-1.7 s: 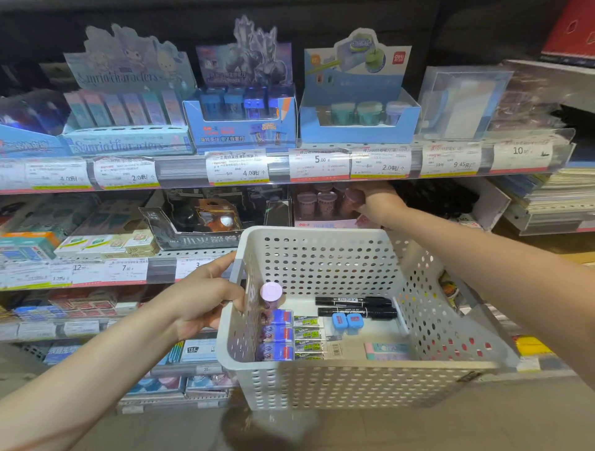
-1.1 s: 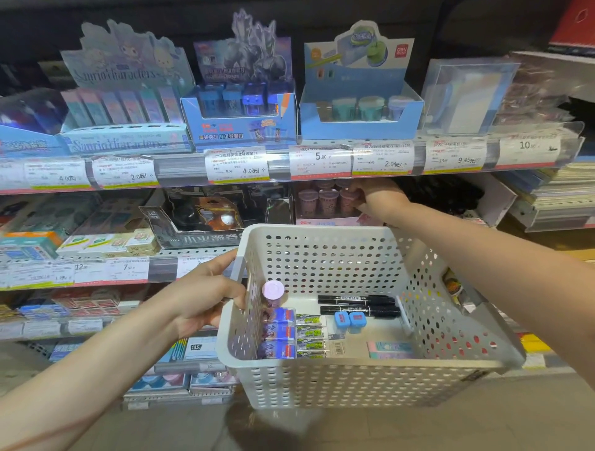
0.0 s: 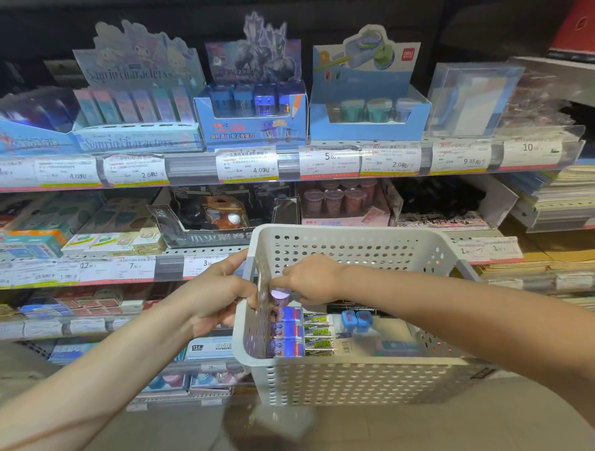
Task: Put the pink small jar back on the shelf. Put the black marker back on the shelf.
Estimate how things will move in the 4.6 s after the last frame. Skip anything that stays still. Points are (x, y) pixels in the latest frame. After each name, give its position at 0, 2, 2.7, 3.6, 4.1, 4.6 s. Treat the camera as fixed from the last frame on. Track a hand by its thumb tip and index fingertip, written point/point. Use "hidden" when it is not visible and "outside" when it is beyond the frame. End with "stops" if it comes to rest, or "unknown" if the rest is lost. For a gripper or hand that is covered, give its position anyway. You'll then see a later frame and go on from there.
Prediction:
white perforated basket: (370, 314) (375, 315) (372, 315) (362, 328) (367, 339) (441, 319)
small pink jar: (281, 294) (376, 194) (374, 199) stops
bunch of black markers: (358, 308) (358, 308) (358, 308) (358, 308) (364, 322) (413, 305)
left hand: (253, 305)/(279, 258) (264, 307)/(284, 260) (257, 306)/(285, 260) (247, 303)/(274, 257) (256, 306)/(289, 264) (328, 305)/(345, 260)
right hand: (291, 288)/(269, 280) (384, 197)/(383, 199) (379, 198)/(369, 203) (372, 227)/(367, 227) (404, 337)/(388, 317) (446, 319)/(438, 301)

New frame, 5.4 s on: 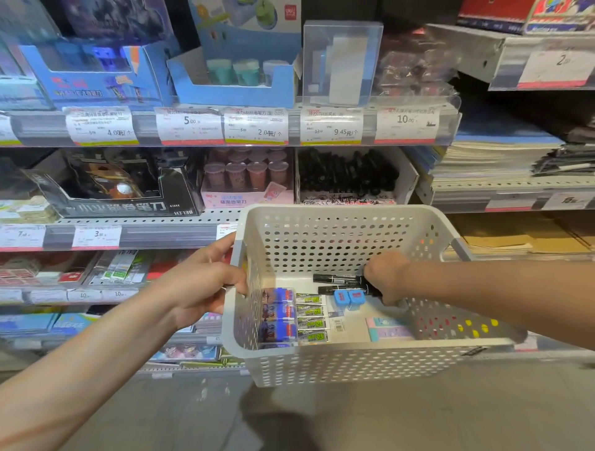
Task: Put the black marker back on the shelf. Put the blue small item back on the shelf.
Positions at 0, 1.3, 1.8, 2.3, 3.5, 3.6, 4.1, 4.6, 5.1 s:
white perforated basket: (361, 293) (356, 291) (350, 294) (342, 289) (341, 288) (342, 289) (349, 288) (352, 290) (350, 293)
bunch of black markers: (348, 285) (335, 215) (354, 170) (337, 170) (329, 173) (329, 173) hidden hidden hidden
small blue sharpener: (342, 299) (342, 299) (342, 299) (342, 299) (342, 299) (342, 299) (342, 299) (342, 299) (329, 300)
left hand: (243, 292)/(273, 247) (234, 287)/(261, 240) (233, 293)/(259, 246) (230, 289)/(255, 235) (222, 282)/(250, 231) (224, 283)/(250, 230) (227, 281)/(254, 232) (231, 287)/(251, 232) (222, 293)/(250, 237)
right hand: (385, 295)/(375, 282) (359, 229)/(360, 215) (370, 182)/(374, 179) (345, 179)/(348, 172) (331, 178)/(333, 162) (331, 172)/(333, 155) (331, 234)/(349, 242) (330, 303)/(323, 281) (330, 308)/(323, 286)

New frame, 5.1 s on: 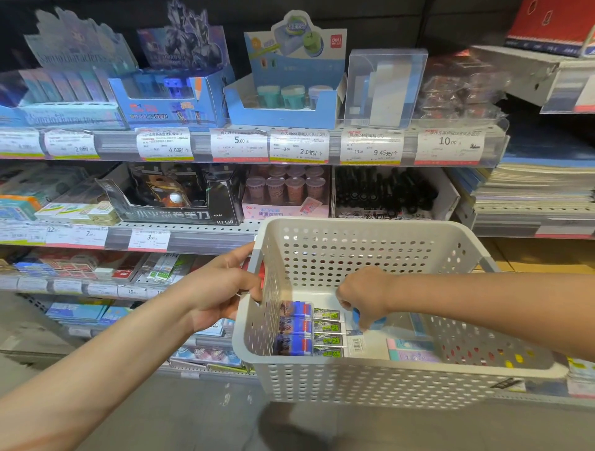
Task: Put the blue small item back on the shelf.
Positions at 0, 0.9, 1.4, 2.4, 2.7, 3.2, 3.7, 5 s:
white perforated basket: (383, 312) (366, 302) (296, 259) (148, 237) (137, 241) (138, 239) (141, 233) (143, 234)
small blue sharpener: (357, 317) (338, 285) (242, 217) (128, 80) (128, 80) (129, 80) (143, 87) (137, 80)
small blue sharpener: (378, 322) (378, 322) (378, 322) (378, 322) (378, 322) (378, 322) (378, 322) (221, 257)
left hand: (259, 301)/(286, 250) (219, 286)/(257, 238) (141, 238)/(189, 196) outside/(72, 179) outside/(69, 181) outside/(71, 180) outside/(75, 177) (8, 205)/(77, 177)
right hand: (360, 326)/(353, 302) (342, 288)/(331, 279) (249, 219)/(241, 215) (131, 72)/(149, 74) (125, 65)/(146, 73) (135, 77)/(145, 64) (149, 85)/(152, 80) (213, 263)/(214, 248)

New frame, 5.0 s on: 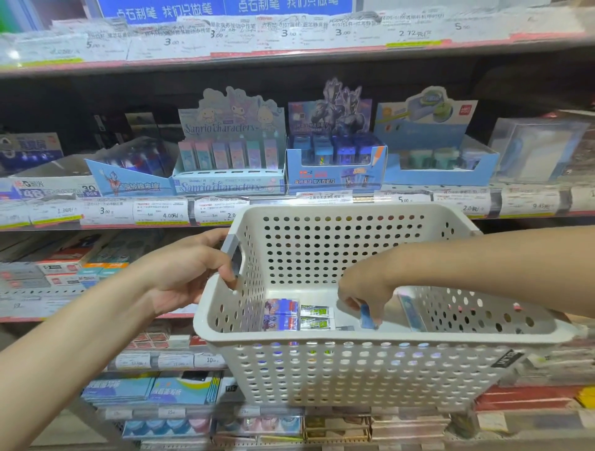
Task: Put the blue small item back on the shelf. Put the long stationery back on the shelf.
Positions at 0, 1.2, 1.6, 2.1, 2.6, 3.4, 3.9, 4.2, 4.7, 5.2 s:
white perforated basket: (367, 305) (367, 300) (368, 300) (365, 302) (362, 306) (338, 336) (352, 365) (364, 390) (337, 387) (206, 345)
small blue sharpener: (368, 316) (328, 202) (321, 182) (312, 137) (309, 153) (302, 153) stops
long pastel eraser: (411, 312) (411, 312) (411, 312) (411, 312) (411, 312) (411, 312) (411, 312) (411, 312) (400, 359) (286, 310)
left hand: (227, 285)/(262, 247) (224, 282)/(259, 242) (222, 283)/(259, 241) (221, 285)/(254, 242) (214, 292)/(249, 247) (186, 319)/(230, 267) (188, 364)/(231, 296) (188, 398)/(229, 322) (143, 398)/(196, 315) (26, 324)/(109, 269)
right hand: (375, 325)/(360, 308) (306, 189)/(310, 200) (297, 175)/(314, 185) (311, 136)/(305, 122) (299, 152)/(296, 137) (305, 224)/(303, 233) (390, 338)/(373, 340) (408, 358)/(397, 365) (399, 346)/(398, 345) (277, 291)/(277, 299)

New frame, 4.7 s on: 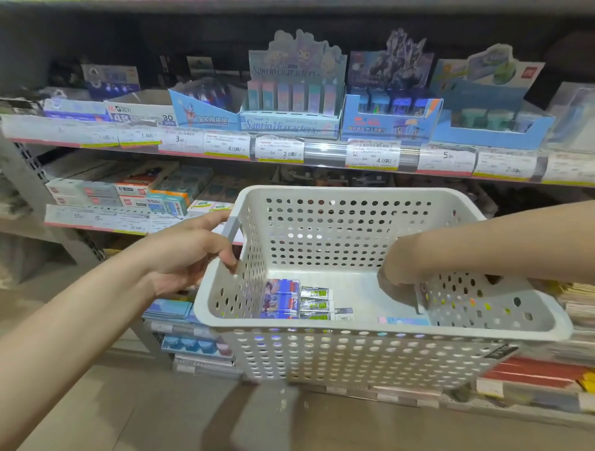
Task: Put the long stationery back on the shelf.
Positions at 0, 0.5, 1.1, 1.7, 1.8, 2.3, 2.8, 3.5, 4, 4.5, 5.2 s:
white perforated basket: (372, 286) (271, 243) (259, 218) (256, 212) (254, 211) (257, 212) stops
long pastel eraser: (419, 296) (300, 227) (253, 95) (245, 84) (244, 84) (242, 80) (247, 89) (249, 88) (249, 89) (248, 96) (245, 92)
left hand: (229, 266)/(261, 222) (143, 205)/(195, 179) (148, 186)/(192, 163) (145, 178)/(187, 158) (141, 177)/(186, 159) (141, 178)/(186, 160) (144, 178)/(187, 159) (145, 180)/(188, 160) (144, 183)/(187, 161) (142, 183)/(183, 161) (143, 185)/(184, 165)
right hand: (421, 284)/(419, 286) (323, 220)/(320, 229) (266, 84)/(266, 77) (259, 73)/(249, 69) (257, 76)/(247, 70) (256, 65)/(251, 63) (255, 76)/(247, 64) (252, 76)/(247, 68) (253, 73)/(249, 68) (250, 79)/(242, 79) (293, 219)/(294, 224)

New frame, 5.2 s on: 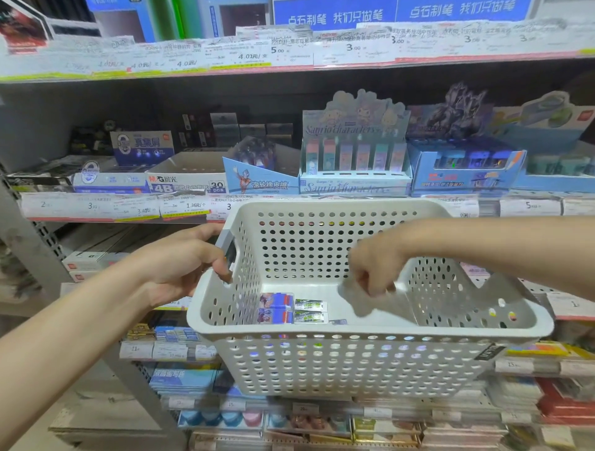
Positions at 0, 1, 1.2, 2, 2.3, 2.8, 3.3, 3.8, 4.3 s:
white perforated basket: (358, 298) (365, 301) (364, 304) (367, 302) (367, 301) (367, 303) (367, 302) (371, 304) (377, 302)
long pastel eraser: hidden (403, 332) (387, 310) (346, 148) (333, 145) (330, 149) (330, 154) stops
left hand: (222, 279)/(253, 242) (233, 281)/(259, 242) (228, 281)/(258, 244) (230, 282)/(258, 244) (234, 283)/(259, 245) (235, 284)/(259, 245) (228, 281)/(257, 244) (236, 278)/(261, 242) (240, 279)/(266, 242)
right hand: (375, 290)/(378, 296) (396, 328)/(383, 327) (375, 306)/(371, 304) (348, 140)/(347, 139) (336, 136)/(331, 133) (329, 140)/(322, 130) (359, 151)/(326, 138) (392, 300)/(400, 302) (413, 333)/(398, 331)

